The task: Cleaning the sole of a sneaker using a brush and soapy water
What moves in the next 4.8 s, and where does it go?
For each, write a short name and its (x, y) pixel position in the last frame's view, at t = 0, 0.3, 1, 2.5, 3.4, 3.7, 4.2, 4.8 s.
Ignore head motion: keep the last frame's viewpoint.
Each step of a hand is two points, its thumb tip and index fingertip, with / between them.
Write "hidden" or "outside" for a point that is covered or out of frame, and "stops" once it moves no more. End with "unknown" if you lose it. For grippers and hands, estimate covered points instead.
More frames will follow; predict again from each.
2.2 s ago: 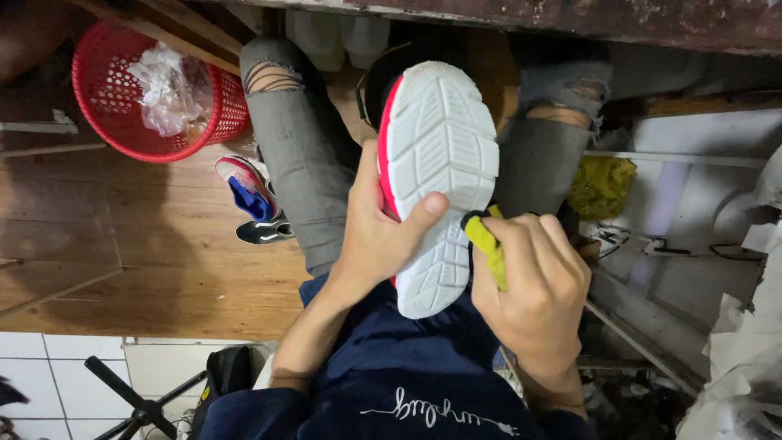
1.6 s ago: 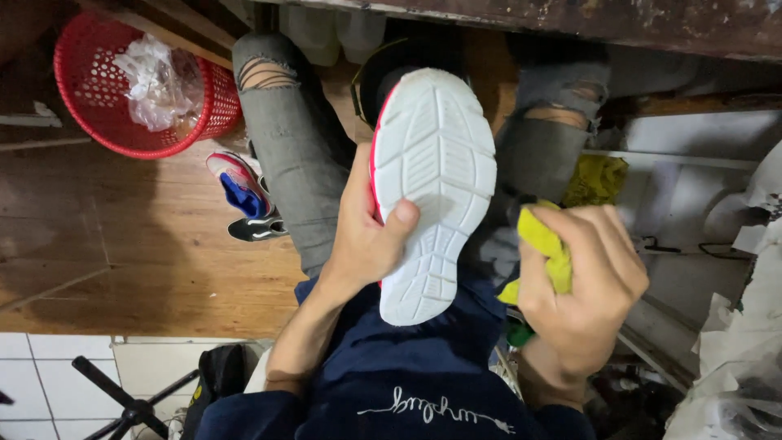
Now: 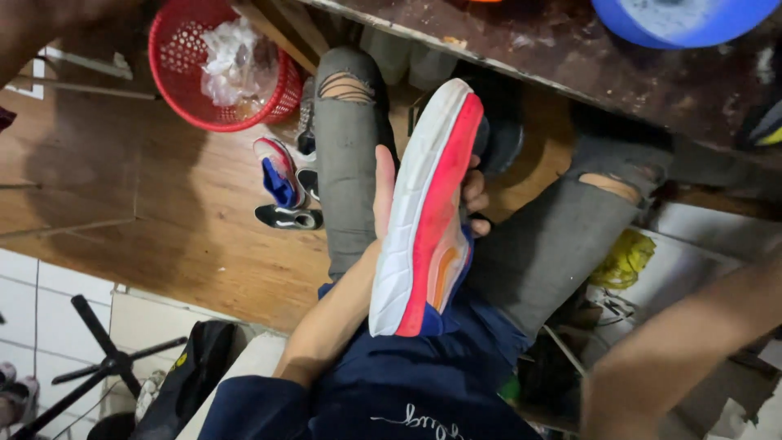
pink sneaker with white sole: (428, 214) (446, 217) (472, 228) (436, 213) (450, 221) (442, 224) stops
black scrubbing brush: hidden hidden outside outside outside outside (708, 5) outside
left hand: (381, 152)/(477, 153) (400, 159)/(484, 179) (463, 165)/(513, 201) (419, 158)/(471, 183) (442, 171)/(475, 172) (436, 177)/(482, 203) stops
right hand: (773, 308)/outside (640, 207)/(627, 207) outside outside outside outside outside outside

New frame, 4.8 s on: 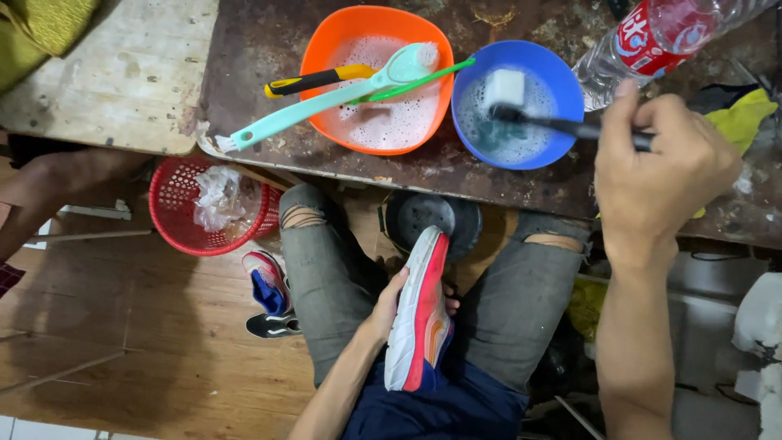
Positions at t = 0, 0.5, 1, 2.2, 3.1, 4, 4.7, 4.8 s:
pink sneaker with white sole: (418, 310) (423, 309) (414, 320) (429, 331) (434, 333) stops
black scrubbing brush: (567, 126) (564, 128) (570, 139) (473, 296) (496, 312) (478, 325) (500, 322) (492, 325)
left hand: (406, 268)/(447, 286) (411, 270)/(450, 292) (407, 274)/(453, 292) (431, 296)/(446, 272) (441, 300)/(447, 273) (431, 307)/(446, 276) (453, 299)/(473, 274) (449, 299)/(469, 274)
right hand: (630, 82)/(630, 136) (635, 98)/(621, 166) (647, 111)/(637, 176) (487, 258)/(499, 285) (517, 259)/(529, 297) (510, 284)/(519, 321) (542, 274)/(553, 315) (535, 280)/(546, 318)

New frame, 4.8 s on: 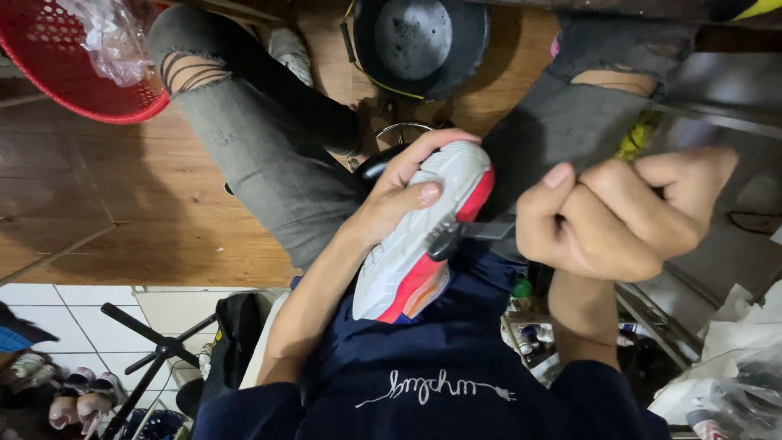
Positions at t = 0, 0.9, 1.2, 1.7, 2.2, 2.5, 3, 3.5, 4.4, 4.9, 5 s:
black scrubbing brush: (503, 230) (488, 254) (563, 220) (467, 279) (537, 220) (478, 250) (498, 237) (518, 205) (516, 215) (452, 255) (501, 206)
left hand: (440, 191)/(472, 139) (451, 193)/(476, 143) (446, 190)/(469, 141) (451, 191)/(475, 141) (440, 184)/(465, 139) (440, 191)/(466, 138) (438, 189)/(465, 138) (434, 188)/(460, 136) (430, 188)/(461, 135) (412, 190)/(451, 135) (416, 190)/(453, 135)
right hand: (585, 162)/(590, 219) (574, 203)/(569, 240) (676, 149)/(676, 221) (522, 226)/(542, 270) (655, 143)/(631, 233) (578, 173)/(572, 212) (579, 156)/(581, 219) (599, 146)/(583, 192) (599, 162)/(573, 205) (515, 196)/(527, 245) (569, 157)/(567, 224)

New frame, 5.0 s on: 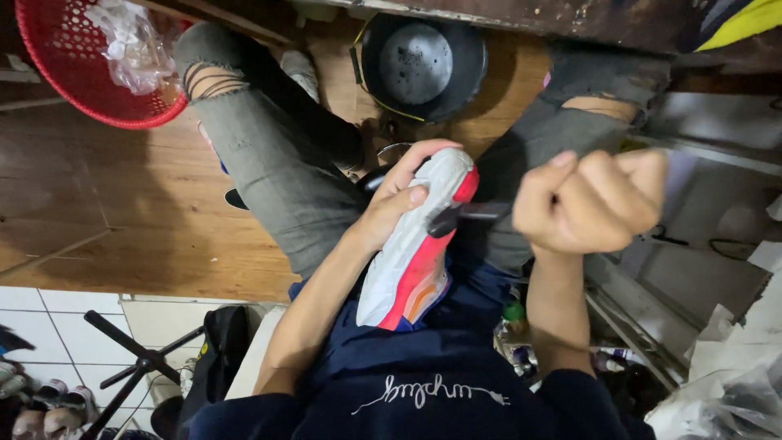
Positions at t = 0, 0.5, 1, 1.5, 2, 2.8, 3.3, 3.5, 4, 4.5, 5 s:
pink sneaker with white sole: (417, 242) (419, 252) (426, 248) (428, 248) (425, 241) (426, 249) (433, 252) (438, 255) (440, 250) (449, 252) (449, 256)
black scrubbing brush: (499, 210) (499, 242) (457, 272) (506, 238) (450, 280) (502, 255) (549, 208) (542, 240) (518, 265) (555, 247) (527, 278)
left hand: (421, 195)/(455, 150) (421, 214)/(464, 165) (436, 198)/(462, 154) (450, 197)/(467, 157) (453, 189)/(468, 150) (439, 214)/(474, 163) (440, 222)/(481, 171) (452, 229)/(486, 177) (462, 216)/(485, 169) (471, 221)/(498, 171) (461, 232)/(503, 178)
right hand: (560, 167)/(558, 229) (583, 180)/(567, 228) (527, 226)/(531, 260) (569, 204)/(572, 248) (512, 242)/(523, 277) (587, 174)/(587, 232) (627, 149)/(603, 200) (607, 164)/(598, 221) (588, 207)/(592, 255) (623, 198)/(622, 247) (615, 208)/(600, 261)

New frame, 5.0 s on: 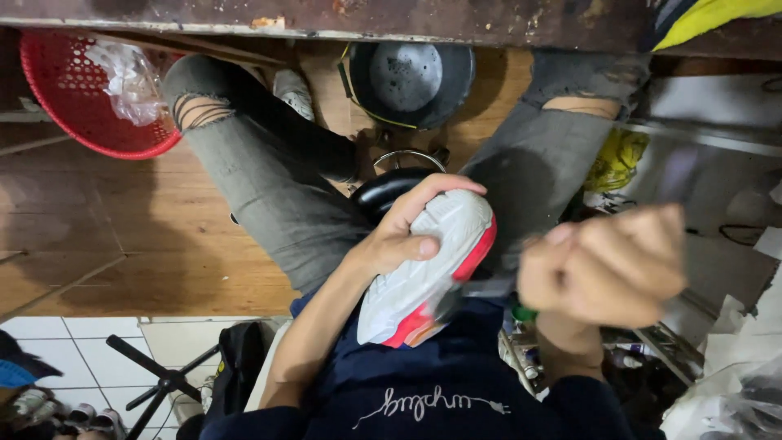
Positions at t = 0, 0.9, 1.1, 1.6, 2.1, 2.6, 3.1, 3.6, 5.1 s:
pink sneaker with white sole: (426, 268) (413, 273) (412, 272) (406, 261) (405, 257) (404, 251) (404, 250) (406, 255) (410, 262)
black scrubbing brush: (503, 286) (498, 279) (502, 267) (488, 258) (459, 263) (491, 208) (434, 274) (460, 252) (508, 240)
left hand: (434, 244)/(477, 186) (406, 256)/(456, 193) (410, 254)/(457, 190) (403, 235)/(444, 176) (403, 222)/(445, 169) (398, 208)/(438, 161) (407, 204)/(444, 159) (414, 203)/(441, 160) (408, 239)/(449, 178)
right hand: (583, 211)/(576, 264) (592, 208)/(557, 253) (578, 195)/(564, 244) (553, 210)/(556, 253) (534, 196)/(537, 248) (556, 172)/(546, 217) (494, 219)/(507, 255) (519, 200)/(533, 249) (580, 192)/(573, 255)

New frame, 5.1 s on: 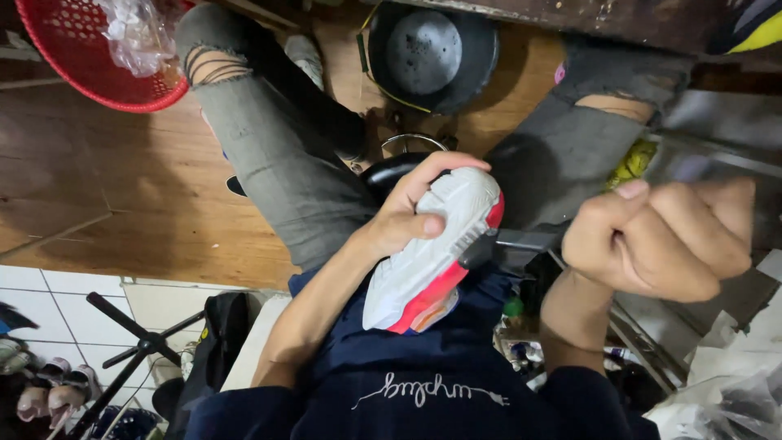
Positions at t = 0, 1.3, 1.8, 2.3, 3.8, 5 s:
pink sneaker with white sole: (433, 252) (436, 275) (435, 273) (439, 273) (438, 269) (435, 266)
black scrubbing brush: (542, 240) (523, 306) (520, 301) (554, 269) (525, 286) (525, 259)
left hand: (436, 228)/(480, 170) (431, 275)/(489, 210) (430, 268)/(491, 209) (438, 263)/(493, 203) (435, 255)/(488, 194) (434, 245)/(487, 184)
right hand: (631, 197)/(609, 261) (615, 224)/(608, 279) (617, 221)/(597, 269) (643, 192)/(628, 247) (620, 208)/(595, 258) (607, 179)/(594, 230)

